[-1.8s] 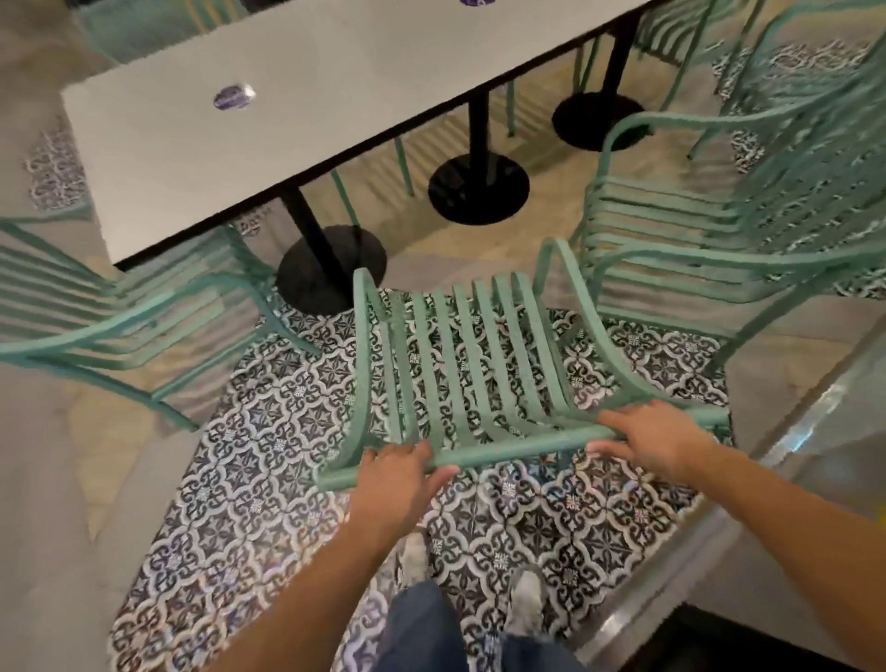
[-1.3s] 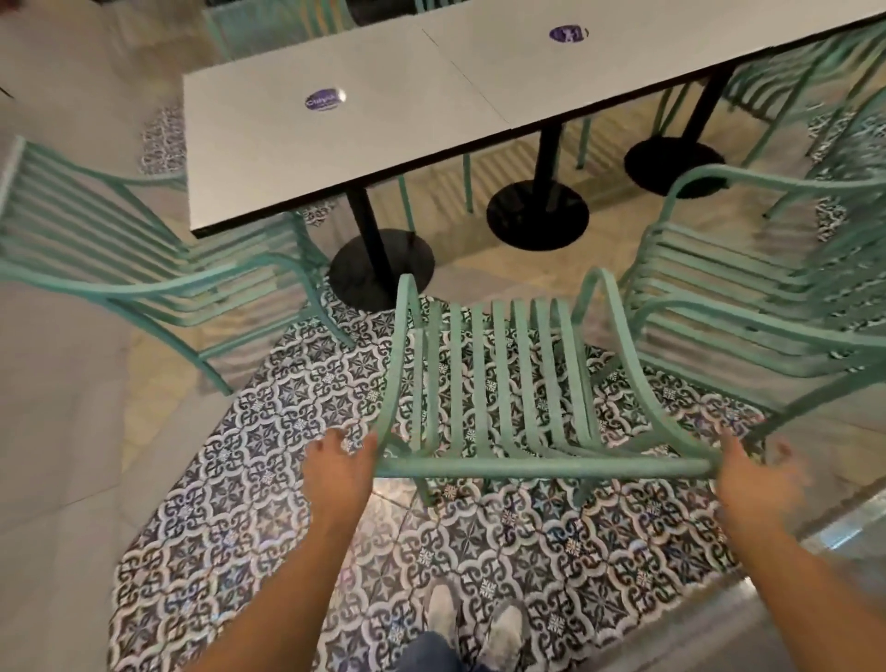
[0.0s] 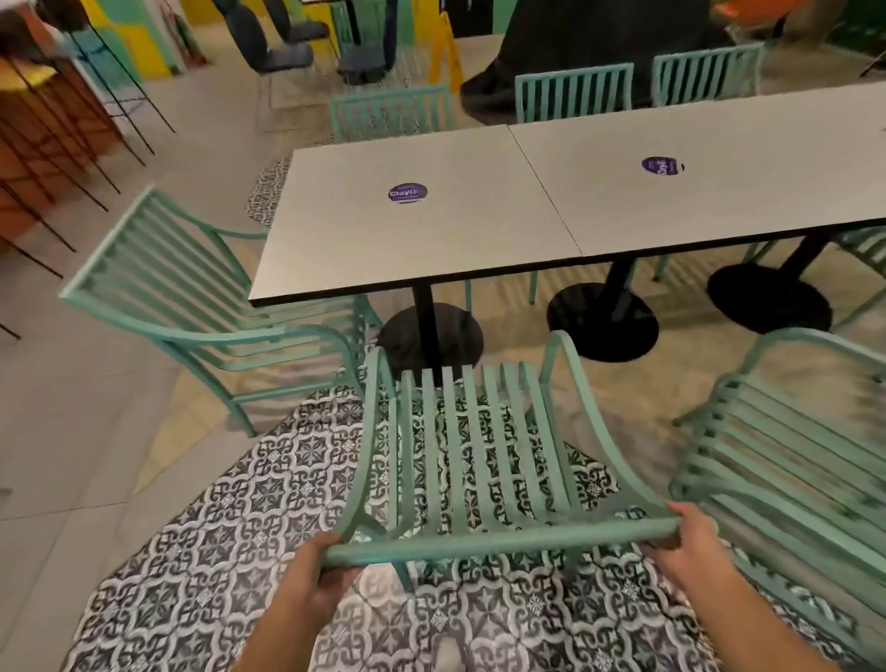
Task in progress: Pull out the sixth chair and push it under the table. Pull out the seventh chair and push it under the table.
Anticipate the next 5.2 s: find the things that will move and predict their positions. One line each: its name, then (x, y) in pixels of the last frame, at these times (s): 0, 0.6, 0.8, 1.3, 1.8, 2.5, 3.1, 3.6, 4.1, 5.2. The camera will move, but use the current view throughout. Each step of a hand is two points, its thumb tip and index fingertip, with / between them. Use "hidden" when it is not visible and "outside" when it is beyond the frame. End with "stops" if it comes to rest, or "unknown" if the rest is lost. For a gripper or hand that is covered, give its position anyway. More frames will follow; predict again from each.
green slatted armchair: (471, 464) (452, 428) (450, 420) (455, 408) (457, 404) (463, 405) (462, 402) (458, 402) (427, 379) (427, 379)
left hand: (347, 540)/(350, 539) (340, 456)/(349, 455) (339, 440)/(348, 441) (344, 420)/(353, 426) (355, 413)/(363, 417) (361, 414)/(368, 420) (361, 416)/(368, 424) (352, 406)/(343, 416) (545, 371)/(540, 350) outside
right hand: (659, 503)/(654, 508) (609, 417)/(606, 421) (599, 400)/(598, 407) (599, 380)/(595, 384) (607, 374)/(603, 378) (613, 368)/(607, 370) (613, 367)/(609, 369) (644, 363)/(637, 376) (838, 504)/(883, 504) outside

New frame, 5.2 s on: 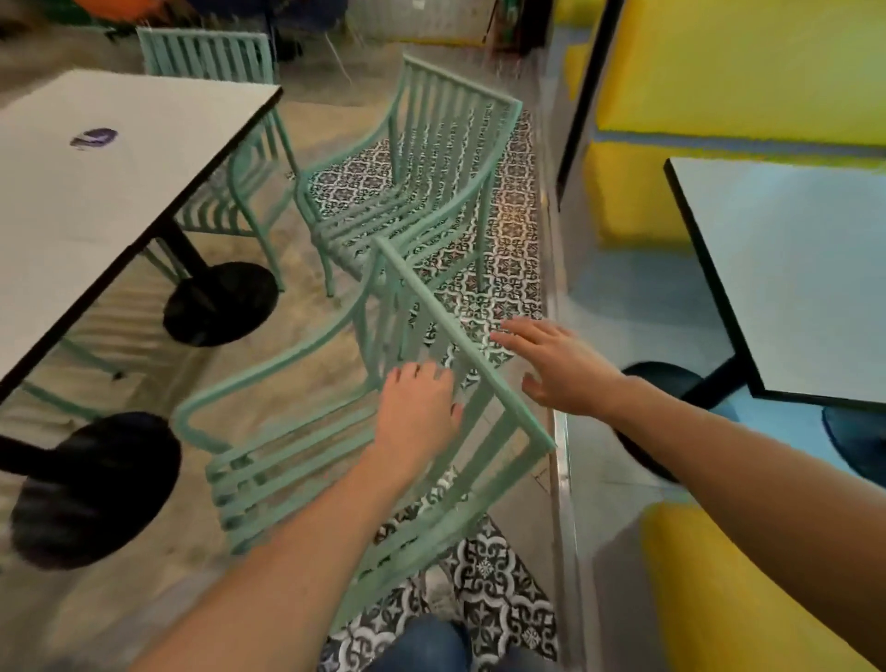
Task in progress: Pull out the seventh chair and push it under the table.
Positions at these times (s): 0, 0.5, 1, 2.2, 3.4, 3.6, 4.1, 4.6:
green slatted armchair: (360, 450) (360, 450) (373, 448) (336, 473) (332, 492) (326, 493) (284, 474) (203, 457)
left hand: (464, 398)/(446, 380) (464, 335)/(436, 327) (483, 354)/(447, 354) (400, 458)/(350, 476) (341, 660)/(362, 656) (357, 638)/(364, 636) (281, 628)/(285, 630) (175, 600)/(179, 607)
right hand: (523, 375)/(488, 328) (466, 306)/(417, 291) (443, 312)/(408, 316) (413, 391)/(392, 386) (417, 351)/(420, 357) (412, 358)/(417, 359) (374, 358)/(374, 351) (290, 343)/(292, 336)

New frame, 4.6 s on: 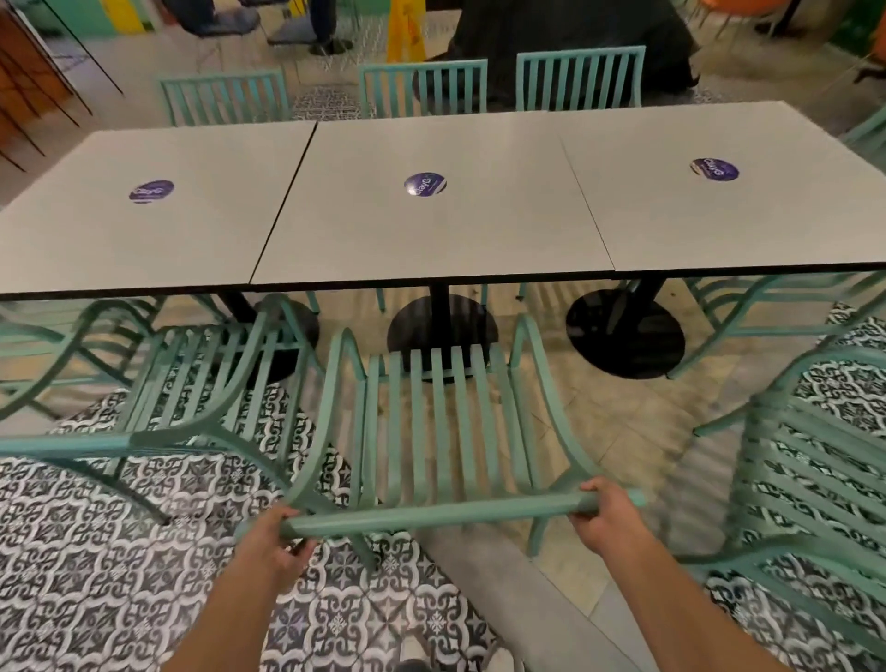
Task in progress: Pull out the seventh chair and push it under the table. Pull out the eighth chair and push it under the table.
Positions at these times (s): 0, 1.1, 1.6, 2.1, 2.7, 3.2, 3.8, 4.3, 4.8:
green slatted armchair: (440, 443) (427, 368) (430, 362) (433, 361) (434, 362) (431, 359) (517, 363) stops
left hand: (309, 510)/(303, 517) (318, 372)/(314, 372) (326, 361)/(322, 363) (328, 361)/(325, 364) (328, 362)/(326, 370) (354, 356)/(358, 373) (627, 386)/(626, 380) outside outside
right hand: (575, 490)/(583, 490) (528, 374)/(533, 371) (534, 362)/(540, 358) (535, 358)/(542, 358) (534, 358)/(542, 357) (552, 343)/(556, 356) (706, 416)/(734, 396) outside outside

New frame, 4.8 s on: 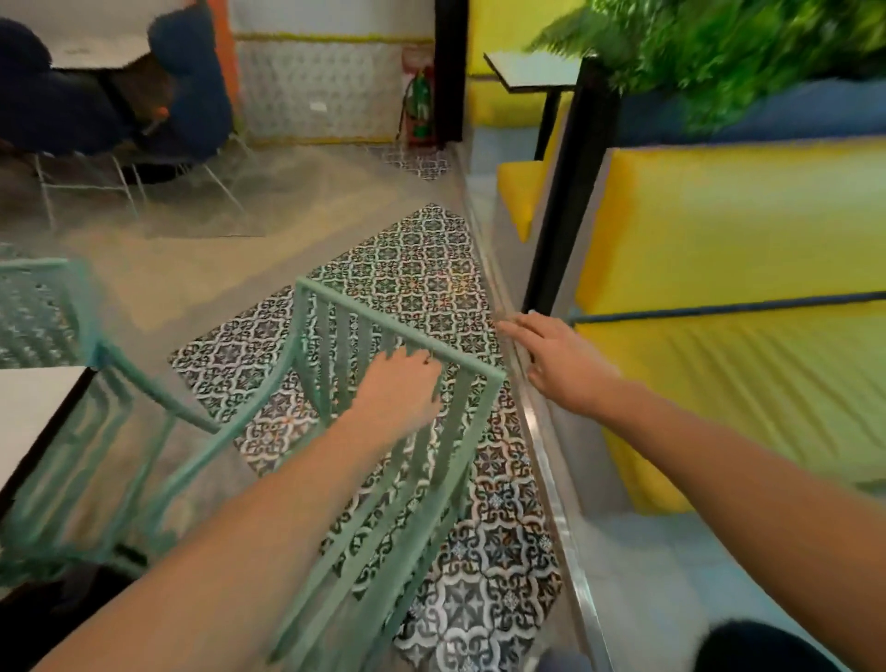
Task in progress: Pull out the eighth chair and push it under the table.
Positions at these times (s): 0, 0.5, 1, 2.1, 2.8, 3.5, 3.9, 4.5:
green slatted armchair: (346, 492) (346, 492) (346, 492) (354, 468) (359, 456) (359, 456) (360, 465) (336, 509)
left hand: (443, 390)/(437, 365) (510, 297)/(493, 282) (419, 285)/(391, 280) (405, 321)/(396, 346) (423, 322)/(437, 346) (467, 420)/(480, 454) (479, 450)/(488, 459) (466, 521)/(463, 526)
right hand: (536, 366)/(504, 322) (564, 290)/(555, 257) (454, 269)/(437, 252) (361, 291)/(342, 306) (373, 295)/(354, 314) (398, 312)/(370, 321) (370, 306)/(369, 309) (348, 347)/(344, 346)

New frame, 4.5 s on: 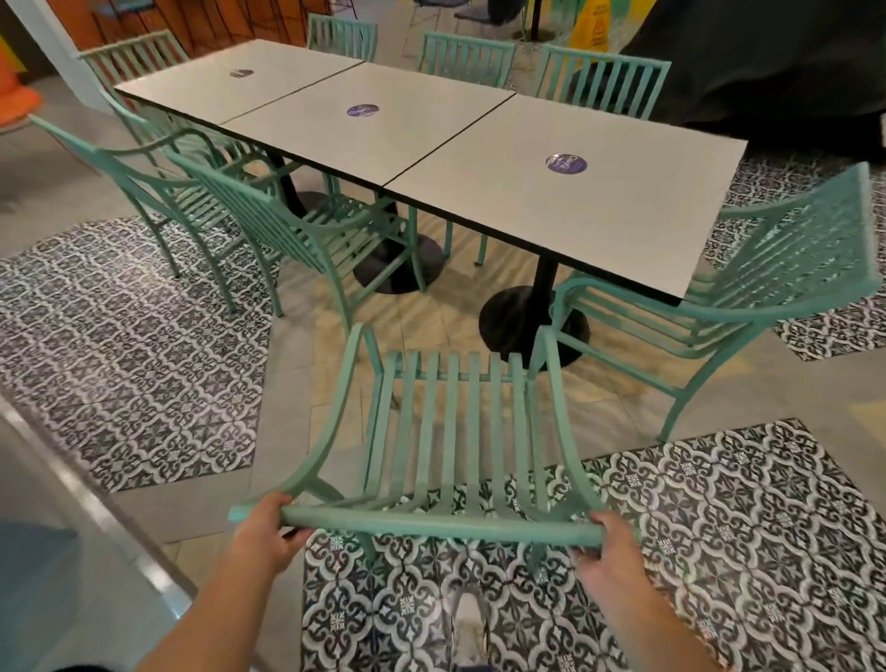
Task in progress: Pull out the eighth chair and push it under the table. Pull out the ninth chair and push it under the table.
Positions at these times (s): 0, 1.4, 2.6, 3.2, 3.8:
green slatted armchair: (450, 450) (401, 321) (401, 310) (426, 316) (426, 316)
left hand: (299, 503)/(301, 499) (287, 288)/(287, 297) (285, 264)/(285, 273) (319, 261)/(309, 251) (649, 279)/(664, 261)
right hand: (580, 512)/(584, 508) (450, 358)/(446, 356) (434, 355)/(434, 354) (459, 348)/(493, 352) (788, 324)/(842, 302)

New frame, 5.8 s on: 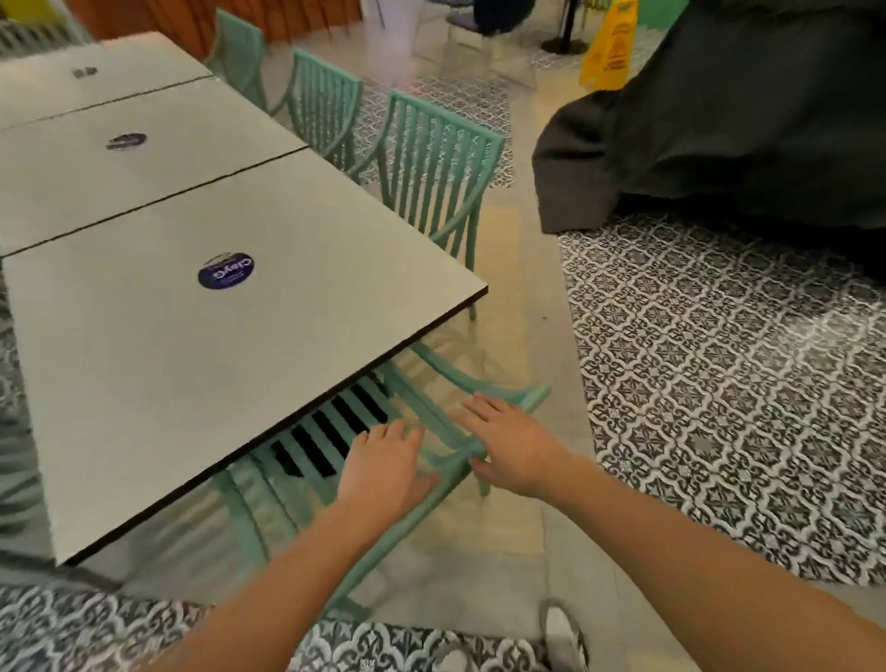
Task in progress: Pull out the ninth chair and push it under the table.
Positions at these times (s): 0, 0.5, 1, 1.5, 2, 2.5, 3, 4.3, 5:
green slatted armchair: (367, 457) (392, 460) (402, 488) (437, 555) (461, 574) (454, 567) (469, 574) (476, 576) (466, 627)
left hand: (438, 468)/(416, 425) (415, 535)/(374, 526) (419, 561)/(394, 576) (469, 634)/(434, 635) (459, 647)/(421, 655) outside outside outside outside
right hand: (466, 454)/(446, 402) (463, 469)/(443, 444) (482, 493)/(493, 472) (534, 556)/(541, 530) (555, 547)/(548, 513) (590, 465)/(588, 463) (602, 473)/(604, 474) (608, 475)/(618, 468) outside

